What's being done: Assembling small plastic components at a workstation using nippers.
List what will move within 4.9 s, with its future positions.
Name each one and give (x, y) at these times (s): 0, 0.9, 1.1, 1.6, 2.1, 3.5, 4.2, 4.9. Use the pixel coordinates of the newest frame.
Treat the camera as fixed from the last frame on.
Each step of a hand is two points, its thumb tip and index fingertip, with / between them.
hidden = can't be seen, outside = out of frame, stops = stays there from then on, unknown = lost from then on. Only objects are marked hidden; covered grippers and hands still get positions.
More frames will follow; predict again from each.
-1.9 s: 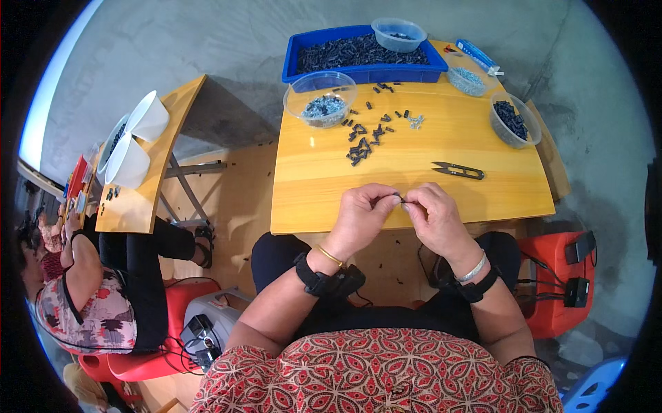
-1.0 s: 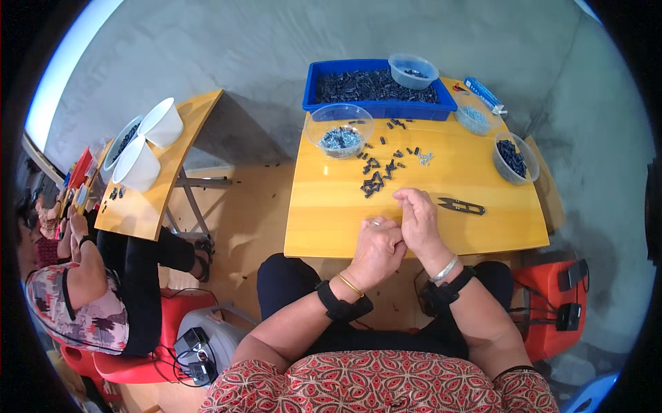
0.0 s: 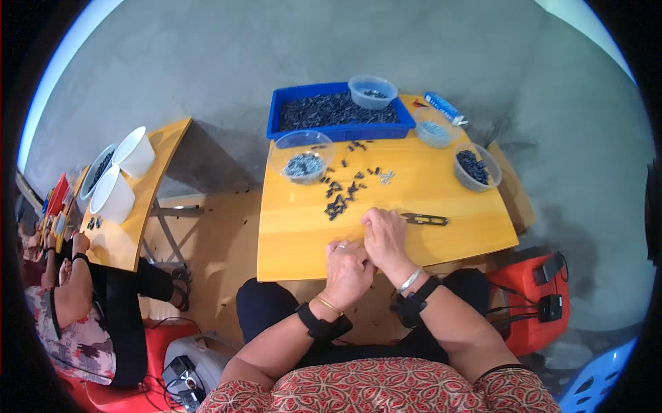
clear plastic bowl of light blue and dark bits: (302, 157) (302, 157) (302, 157) (302, 157) (302, 157) (302, 157) (285, 165) (289, 165)
small black plastic component: hidden (388, 251) (397, 258) (409, 267) (504, 161) hidden hidden hidden
bunch of small black plastic parts: (358, 146) (358, 146) (358, 146) (358, 146) (358, 146) hidden hidden (324, 170)
left hand: (372, 260)/(368, 264) (378, 250)/(381, 253) (385, 260)/(386, 262) (395, 268)/(397, 265) (389, 246)/(394, 244) (299, 198)/(287, 178) (292, 197)/(289, 190) (293, 199)/(290, 190)
right hand: (372, 224)/(368, 222) (397, 254)/(394, 250) (409, 259)/(400, 257) (417, 271)/(417, 261) (504, 169)/(504, 162) (347, 156)/(328, 144) (331, 165)/(318, 150) (344, 187)/(330, 171)

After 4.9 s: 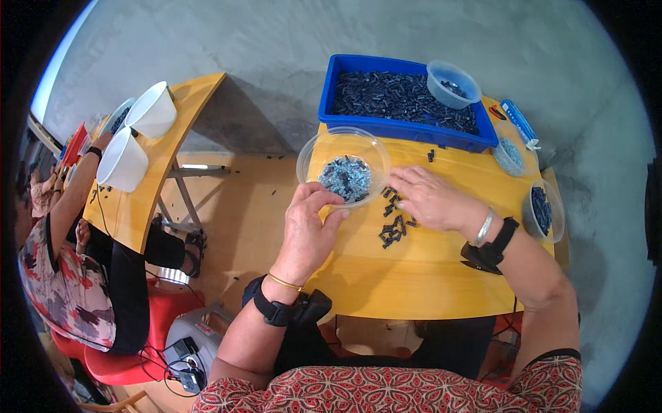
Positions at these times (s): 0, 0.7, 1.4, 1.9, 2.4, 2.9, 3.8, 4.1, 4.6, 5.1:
clear plastic bowl of light blue and dark bits: (343, 168) (361, 170) (365, 171) (367, 170) (359, 168) stops
black nippers: (482, 265) (482, 265) (482, 265) (482, 265) (482, 265) (482, 265) (482, 265) (482, 265) (475, 259) (474, 250)
bunch of small black plastic parts: (393, 196) (443, 186) (443, 186) (443, 186) (443, 186) (443, 186) (421, 217) (435, 205) stops
left hand: (341, 212)/(339, 201) (354, 220)/(356, 201) (354, 223)/(360, 203) (355, 222)/(359, 202) (349, 223)/(357, 203) (351, 225)/(357, 201) (347, 221)/(351, 193) (364, 245)/(367, 222) (391, 281)/(398, 264) (422, 287)/(424, 271)
right hand: (403, 205)/(390, 181) (438, 169)/(435, 155) (440, 165)/(438, 150) (424, 180)/(419, 160) (450, 166)/(448, 154) (449, 164)/(443, 159) (431, 226)/(423, 206) (472, 230)/(467, 206) (478, 269)/(477, 259) (477, 260)/(476, 248)

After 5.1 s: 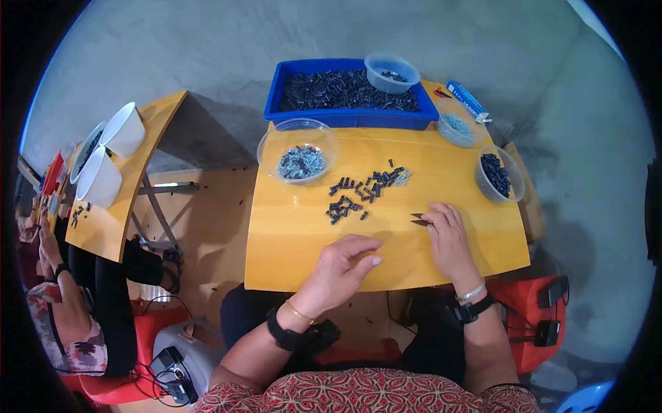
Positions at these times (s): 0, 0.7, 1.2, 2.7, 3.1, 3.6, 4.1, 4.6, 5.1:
black nippers: (427, 221) (434, 194) stops
small black plastic component: hidden (402, 173) (397, 199) (375, 249) (374, 249) (377, 249) (369, 241) stops
left hand: (375, 259)/(376, 244) (388, 266)/(389, 251) (383, 253)/(384, 240) (373, 253)/(381, 245) (374, 253)/(382, 245) (376, 255)/(383, 246) (360, 241)/(372, 235) (363, 244)/(369, 231) (371, 247)/(376, 236)
right hand: (434, 231)/(429, 219) (409, 171)/(408, 168) (409, 202)/(409, 195) (411, 191)/(407, 184) (432, 206)/(428, 199) (433, 210)/(432, 206) (428, 211)/(427, 208) (392, 235)/(385, 233) (379, 241)/(375, 241)

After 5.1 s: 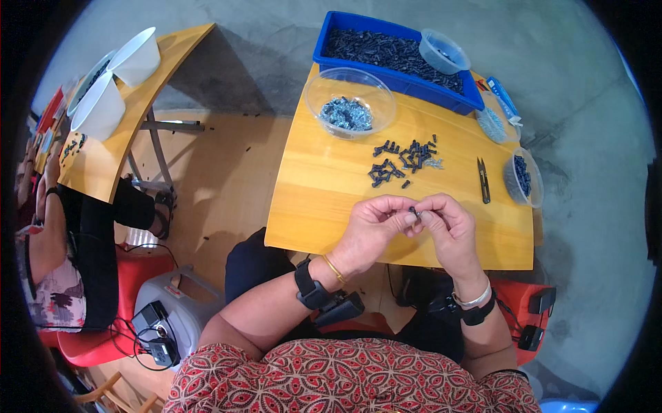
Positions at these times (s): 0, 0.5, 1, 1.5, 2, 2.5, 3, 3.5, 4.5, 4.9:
small black plastic component: (413, 211) (419, 217) (422, 222) (420, 218) (418, 221) (411, 209) (409, 206) (410, 209) (416, 222) (413, 213)
small black plastic component: (405, 184) (405, 184) (405, 184) (405, 184) (405, 184) (406, 186) (420, 204) (417, 209) stops
left hand: (412, 216)/(418, 206) (417, 222)/(423, 213) (417, 226)/(421, 220) (414, 221)/(418, 218) (416, 225)/(420, 225) (407, 213)/(410, 210) (403, 208)/(411, 201) (406, 211)/(413, 204) (410, 221)/(414, 224) (407, 211)/(414, 211)
right hand: (422, 212)/(418, 211) (427, 213)/(427, 210) (432, 220)/(430, 218) (438, 224)/(431, 209) (434, 236)/(424, 216) (418, 188)/(415, 182) (425, 210)/(427, 206) (424, 212)/(425, 210) (430, 234)/(431, 233) (435, 213)/(431, 205)

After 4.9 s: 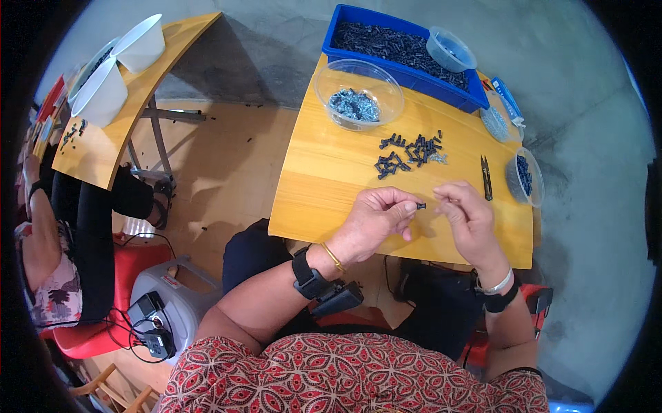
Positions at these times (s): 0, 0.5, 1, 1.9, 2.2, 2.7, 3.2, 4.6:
small black plastic component: (418, 206) (421, 210) (420, 226) hidden hidden hidden (417, 199) (432, 211)
small black plastic component: (423, 205) (425, 210) (426, 229) hidden hidden hidden hidden hidden
left hand: (413, 204)/(419, 204) (417, 209)/(421, 206) (418, 228)/(422, 221) (412, 238)/(411, 241) (412, 238)/(411, 240) (413, 238)/(411, 239) (420, 202)/(425, 210) (420, 207)/(423, 217)
right hand: (441, 207)/(437, 199) (428, 215)/(430, 210) (427, 231)/(429, 227) (432, 203)/(425, 199) (430, 202)/(426, 207) (427, 201)/(422, 204) (428, 215)/(432, 205) (435, 214)/(434, 207)

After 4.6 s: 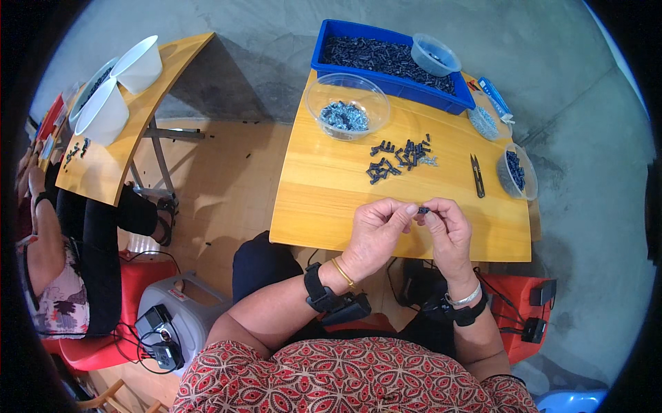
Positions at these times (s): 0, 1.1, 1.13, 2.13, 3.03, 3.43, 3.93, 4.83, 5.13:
small black plastic component: hidden hidden hidden hidden (366, 188) hidden hidden (396, 197) (395, 193)
left hand: (412, 207)/(416, 217) (422, 229)/(424, 236) (422, 229)/(424, 236) (418, 226)/(421, 232) (400, 210)/(406, 206) (370, 197)/(366, 182) (368, 192)/(362, 191) (393, 201)/(396, 198) (392, 196)/(396, 193)
right hand: (427, 213)/(426, 207) (496, 165)/(496, 157) (485, 165)/(484, 158) (421, 167)/(418, 160) (420, 194)/(417, 189) (403, 171)/(400, 168) (409, 170)/(408, 165) (415, 168)/(417, 166) (420, 166)/(419, 160)

